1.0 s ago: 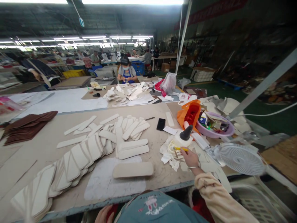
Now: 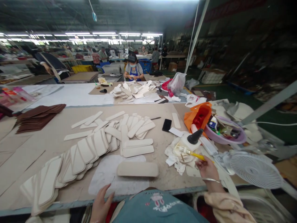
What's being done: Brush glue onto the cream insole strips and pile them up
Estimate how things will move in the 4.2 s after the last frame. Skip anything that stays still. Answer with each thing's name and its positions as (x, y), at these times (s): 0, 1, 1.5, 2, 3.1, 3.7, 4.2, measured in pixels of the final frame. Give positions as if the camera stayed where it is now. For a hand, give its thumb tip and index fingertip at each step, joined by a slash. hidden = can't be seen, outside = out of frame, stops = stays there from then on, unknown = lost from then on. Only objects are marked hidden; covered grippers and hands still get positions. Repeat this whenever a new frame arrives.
yellow glue brush: (195, 155) (132, 166) (129, 166) (152, 169) (130, 171) (158, 172) (148, 170)
left hand: (113, 192)/(111, 185) (119, 177)/(123, 160) (120, 175)/(123, 161) stops
right hand: (203, 157)/(202, 158) (134, 166)/(135, 166) (130, 166)/(130, 166) (153, 168)/(154, 168) (131, 171)/(130, 171) (158, 173)/(158, 172) (149, 171)/(149, 170)

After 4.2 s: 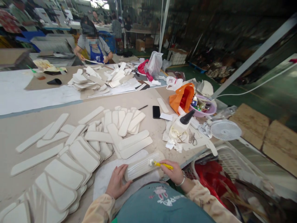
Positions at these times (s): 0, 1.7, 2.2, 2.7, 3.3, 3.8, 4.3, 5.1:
yellow glue brush: (161, 165) hidden hidden (191, 162) (176, 158) (165, 152) (164, 151) (163, 147)
cream insole strip: (136, 147) hidden hidden (166, 180) (154, 172) (146, 166) stops

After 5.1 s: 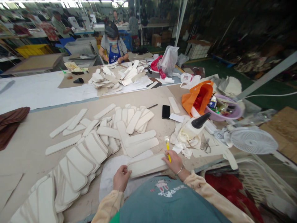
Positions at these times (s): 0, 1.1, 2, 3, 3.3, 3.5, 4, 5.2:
yellow glue brush: (168, 151) (182, 156) (202, 169) (203, 173) (202, 172) (202, 172) (192, 172) (161, 165)
cream insole strip: (148, 165) (150, 165) (160, 175) (167, 178) (163, 176) (163, 177) (158, 175) (137, 173)
beige rounded backing strip: (148, 166) (150, 168) (162, 180) (169, 182) (165, 180) (165, 180) (159, 178) (138, 176)
left hand: (130, 170)/(128, 169) (127, 164)/(125, 157) (143, 179)/(136, 168) (140, 181)/(140, 171) (138, 179)/(139, 169) (138, 178)/(139, 168) (164, 183)/(156, 168) (130, 177)/(127, 163)
right hand: (164, 158)/(166, 156) (178, 164)/(186, 160) (199, 177)/(204, 173) (199, 184)/(204, 175) (197, 182)/(203, 175) (199, 182)/(204, 176) (188, 183)/(192, 176) (156, 178)/(163, 170)

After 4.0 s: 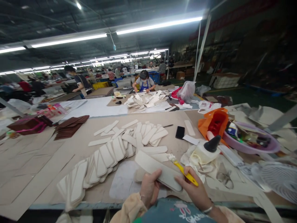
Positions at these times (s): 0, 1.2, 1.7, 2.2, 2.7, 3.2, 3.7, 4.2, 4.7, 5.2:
yellow glue brush: (184, 172) (161, 160) (155, 160) (159, 164) (163, 168) (147, 171) (162, 173) (162, 175) (156, 176) (180, 179)
cream insole strip: (159, 170) (145, 166) (139, 165) (117, 148) stops
beige rounded backing strip: (159, 172) (145, 167) (139, 166) (117, 149) stops
left hand: (160, 170)/(157, 162) (139, 161)/(138, 156) (131, 156)/(133, 153) (118, 142)/(117, 142) (129, 162)/(129, 151) (139, 182)/(140, 166) (139, 180)/(140, 167) stops
right hand: (179, 177)/(185, 176) (156, 167)/(162, 165) (151, 166)/(157, 165) unknown

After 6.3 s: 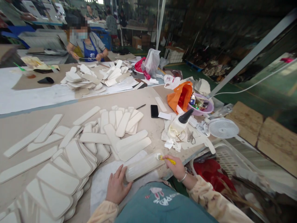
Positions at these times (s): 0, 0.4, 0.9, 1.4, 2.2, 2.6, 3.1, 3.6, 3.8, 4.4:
yellow glue brush: (167, 159) (151, 171) (162, 161) (183, 159) (186, 161) (179, 152) (175, 160) (163, 150) (162, 149) (164, 147)
cream insole strip: (135, 149) (135, 149) (135, 149) (136, 147) (136, 146) (149, 172) (152, 179) (145, 166) stops
left hand: (129, 181)/(126, 168) (130, 183)/(126, 169) (129, 184)/(126, 169) (126, 158)/(126, 153) (126, 152)/(126, 151) (139, 180)/(136, 178) (134, 194)/(130, 188) (129, 176)/(123, 173) (129, 175)/(124, 173) (130, 174)/(125, 171)
right hand: (165, 160)/(162, 160) (151, 173)/(147, 173) (161, 162)/(158, 163) (181, 161)/(178, 158) (184, 162)/(181, 158) (176, 159)/(178, 157) (171, 167)/(176, 165) (161, 156)/(163, 155) (160, 156)/(162, 155) (161, 154)/(162, 152)

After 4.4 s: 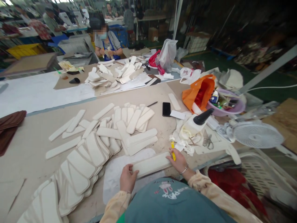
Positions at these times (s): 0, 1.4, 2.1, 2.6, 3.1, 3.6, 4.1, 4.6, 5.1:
yellow glue brush: (173, 149) (218, 137) (277, 141) (271, 137) (252, 122) (225, 119) (221, 126) (173, 148) (149, 175)
cream insole strip: (151, 164) (201, 184) (261, 204) (270, 210) (236, 178) (217, 172) (216, 182) (163, 179) (164, 170)
beige rounded backing strip: (151, 165) (224, 203) outside outside (279, 204) (244, 191) (240, 201) (165, 182) (165, 171)
left hand: (136, 170)/(132, 167) (178, 163)/(175, 158) (217, 174)/(202, 163) (223, 177)/(208, 170) (208, 178)/(214, 177) (213, 198)/(206, 186) (205, 202)/(199, 189) (154, 190)/(153, 189) (152, 185)/(152, 185)
right hand: (169, 156)/(170, 154) (206, 152)/(219, 146) (265, 158)/(274, 153) (259, 151)/(269, 149) (241, 128)/(248, 127) (218, 127)/(223, 123) (212, 140)/(218, 130) (172, 154)/(173, 154) (154, 188)/(151, 184)

